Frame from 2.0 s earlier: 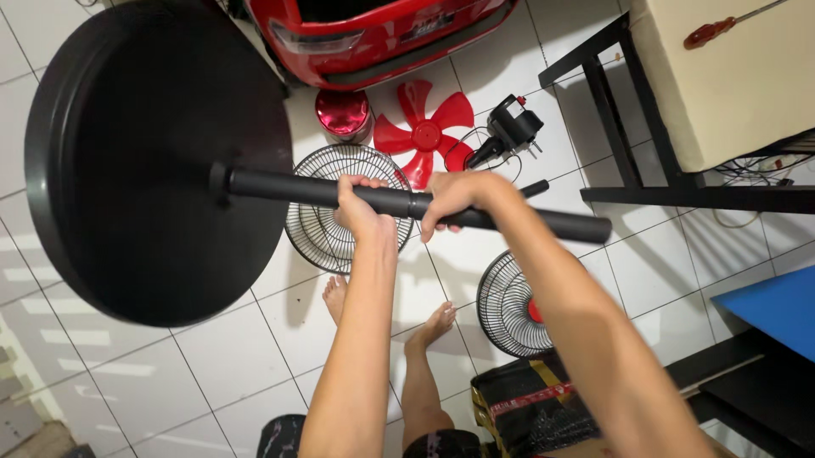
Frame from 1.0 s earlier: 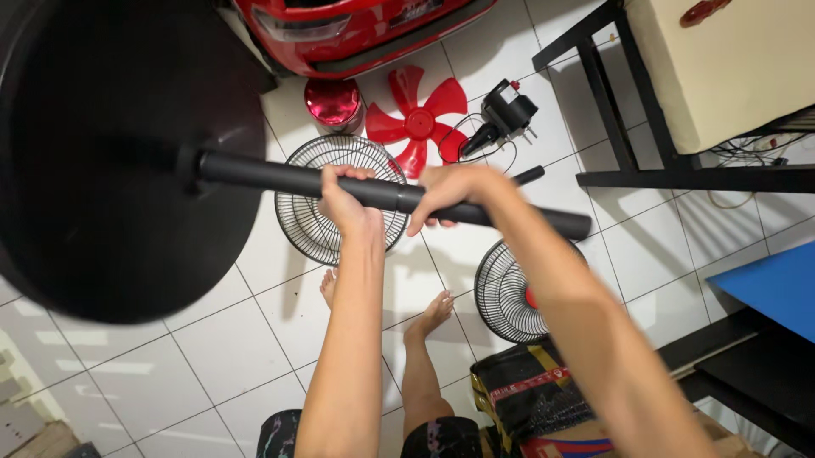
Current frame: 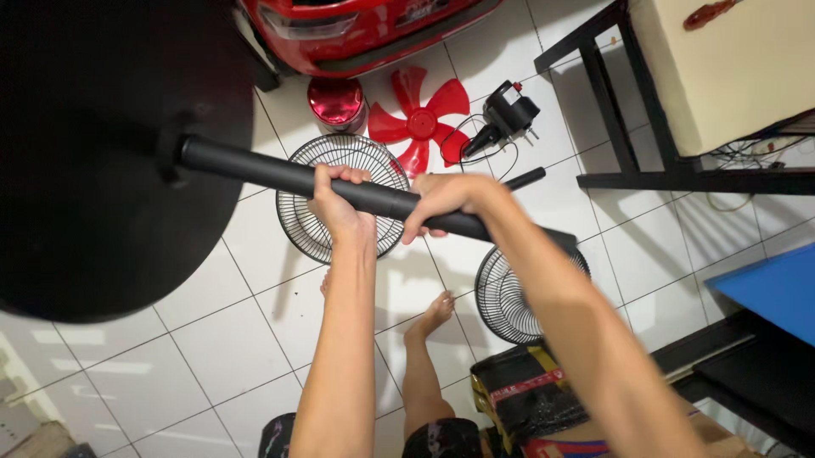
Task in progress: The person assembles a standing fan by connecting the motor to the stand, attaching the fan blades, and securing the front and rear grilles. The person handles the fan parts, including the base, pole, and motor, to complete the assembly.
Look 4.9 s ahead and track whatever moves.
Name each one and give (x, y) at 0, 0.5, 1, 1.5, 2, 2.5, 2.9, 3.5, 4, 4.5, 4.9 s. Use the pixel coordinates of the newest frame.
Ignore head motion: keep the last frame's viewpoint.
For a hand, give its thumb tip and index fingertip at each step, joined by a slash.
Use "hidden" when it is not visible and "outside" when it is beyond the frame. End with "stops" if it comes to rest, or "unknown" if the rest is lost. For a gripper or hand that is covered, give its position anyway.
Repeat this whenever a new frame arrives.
black fan stand with round base: (232, 162) (227, 174) (214, 192) (184, 166) (215, 186) (266, 183) (295, 182) (286, 185) (256, 190) (373, 206) (435, 213)
black extension pole tube: (521, 181) (521, 181) (521, 181) (521, 181) (521, 181) (521, 181) (508, 179) (527, 154) hidden hidden hidden
left hand: (333, 167)/(336, 178) (323, 162)/(324, 173) (309, 163)/(315, 174) (290, 164)/(286, 173) (292, 196)/(299, 197) (325, 189)/(326, 196) (341, 189)/(340, 195) (369, 209)/(369, 214) (374, 192)/(372, 203) (467, 199)/(465, 210) (520, 200)/(516, 204)
right hand: (410, 229)/(418, 211) (410, 207)/(413, 187) (401, 199)/(398, 181) (408, 200)/(419, 169) (420, 248)/(428, 233) (475, 205)/(477, 207) (494, 212)/(489, 199) (488, 219)/(497, 192) (656, 311)/(668, 254) outside outside

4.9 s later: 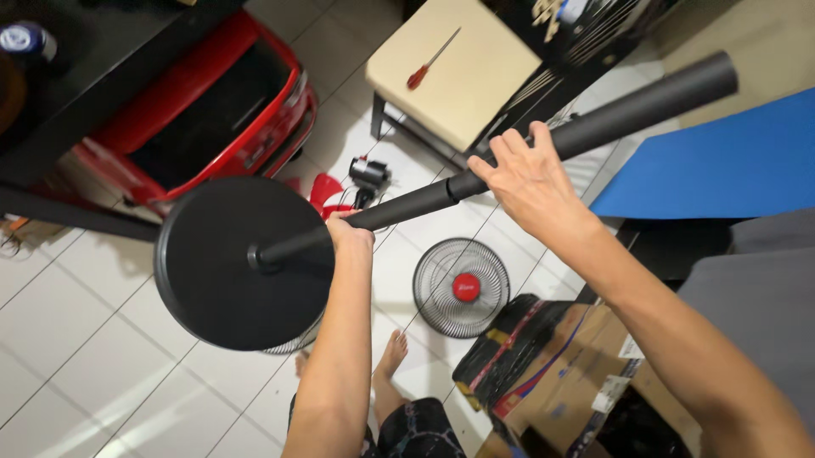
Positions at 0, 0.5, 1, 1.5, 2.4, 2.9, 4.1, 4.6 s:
black fan stand with round base: (295, 247) (363, 164) (437, 103) (458, 81) (478, 105) (487, 114) (480, 108) (480, 114)
black extension pole tube: (596, 129) (733, 195) (610, 331) (541, 313) (543, 251) (531, 250) (520, 265) (504, 258)
left hand: (346, 212)/(344, 215) (422, 167)/(421, 170) (471, 162)/(467, 165) (477, 153)/(468, 158) (491, 163)/(483, 164) (492, 175)/(487, 177) (486, 182)/(482, 183) (484, 185)/(480, 187)
right hand: (497, 175)/(477, 162) (574, 233)/(579, 193) (506, 308)/(532, 286) (460, 292)/(489, 278) (469, 255)/(490, 254) (475, 247)/(463, 251) (457, 255)/(474, 255) (445, 257)/(447, 258)

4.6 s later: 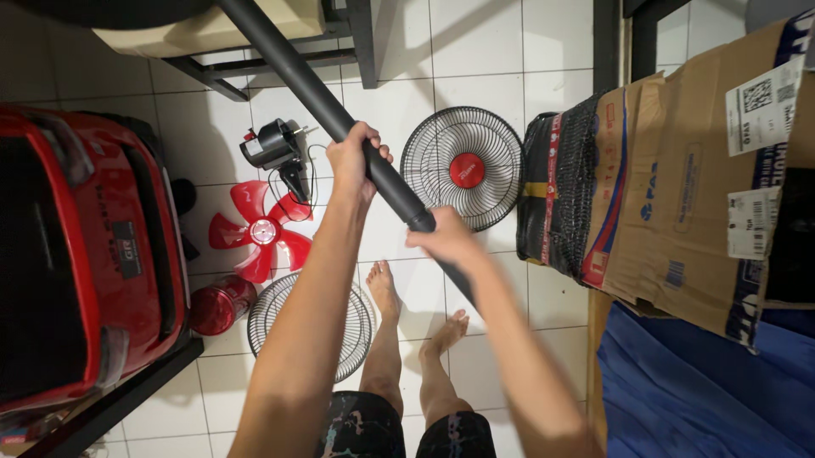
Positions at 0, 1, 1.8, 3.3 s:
black fan stand with round base: (274, 48) (294, 48) (302, 59) (286, 60)
black extension pole tube: (456, 272) (458, 278) (473, 283) (481, 290)
right hand: (407, 242)/(411, 234) (405, 243)/(397, 227) (415, 235)/(437, 209) (424, 238)/(442, 221)

